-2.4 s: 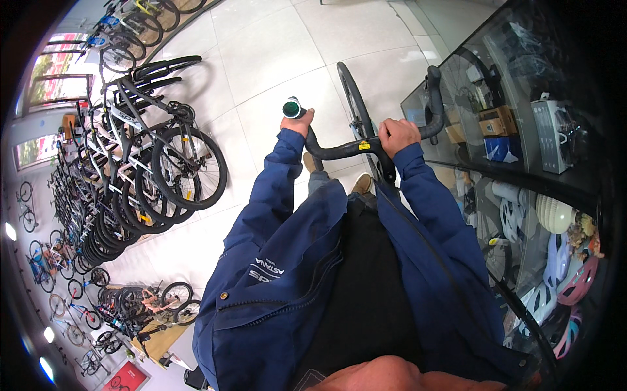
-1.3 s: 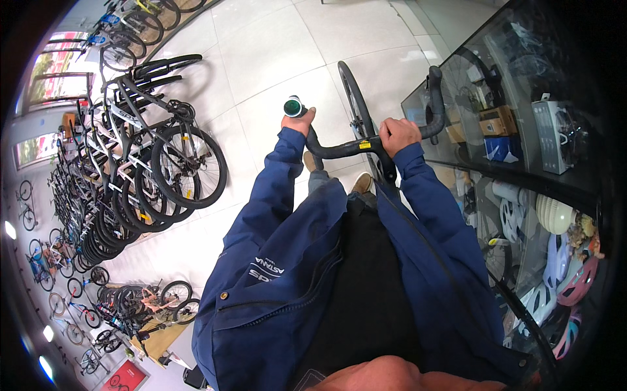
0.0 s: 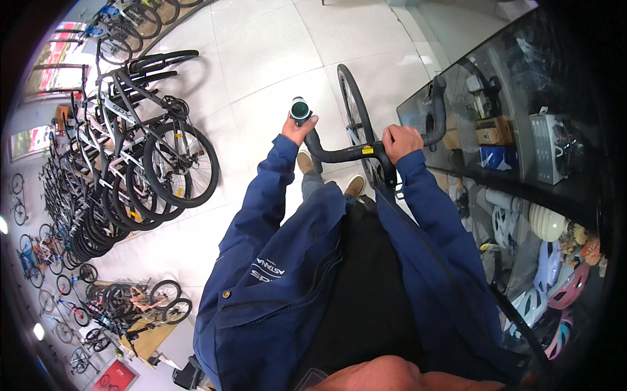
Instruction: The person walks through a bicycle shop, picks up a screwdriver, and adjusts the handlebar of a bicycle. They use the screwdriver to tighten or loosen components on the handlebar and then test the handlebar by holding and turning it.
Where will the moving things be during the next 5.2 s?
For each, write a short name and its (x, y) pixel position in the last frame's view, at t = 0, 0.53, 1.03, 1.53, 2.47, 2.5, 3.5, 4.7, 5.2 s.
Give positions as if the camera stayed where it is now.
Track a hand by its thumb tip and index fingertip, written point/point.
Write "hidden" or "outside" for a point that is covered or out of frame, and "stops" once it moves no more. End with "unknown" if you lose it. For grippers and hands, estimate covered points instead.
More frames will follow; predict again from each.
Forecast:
road bicycle with black drop handlebar: (377, 154) (385, 159) (391, 157) (391, 157) (385, 160) (386, 160) (374, 151) (377, 150) (386, 149)
left hand: (313, 119)/(306, 109) (330, 141)/(316, 114) (338, 138)/(333, 121) (339, 137)/(333, 124) (332, 133)/(320, 115) (334, 136)/(323, 118) (317, 106)/(306, 104) (320, 105)/(311, 106) (329, 103)/(320, 102)
right hand: (386, 131)/(390, 135) (400, 135)/(403, 135) (407, 131)/(410, 135) (408, 132)/(410, 135) (403, 136)/(406, 138) (403, 136)/(406, 138) (383, 130)/(388, 134) (390, 127)/(395, 133) (399, 127)/(401, 130)

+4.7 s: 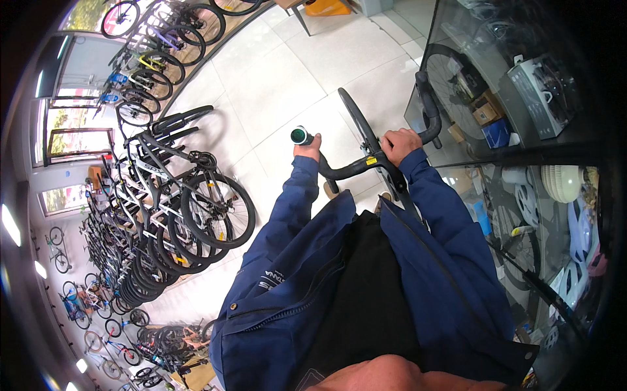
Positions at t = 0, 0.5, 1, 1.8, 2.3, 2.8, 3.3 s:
road bicycle with black drop handlebar: (380, 163) (387, 160) (393, 159) (402, 155) (399, 159) (400, 168) (403, 174)
left hand: (320, 135)/(313, 138) (326, 132)/(319, 133) (331, 128)/(325, 131) (343, 126)/(329, 124) (350, 136)/(339, 113) (348, 148)/(351, 123) (344, 152)/(353, 132)
right hand: (384, 138)/(390, 142) (392, 135)/(396, 138) (399, 134)/(403, 136) (412, 127)/(415, 127) (413, 139)/(419, 132) (360, 166)/(374, 160) (359, 167)/(370, 163)

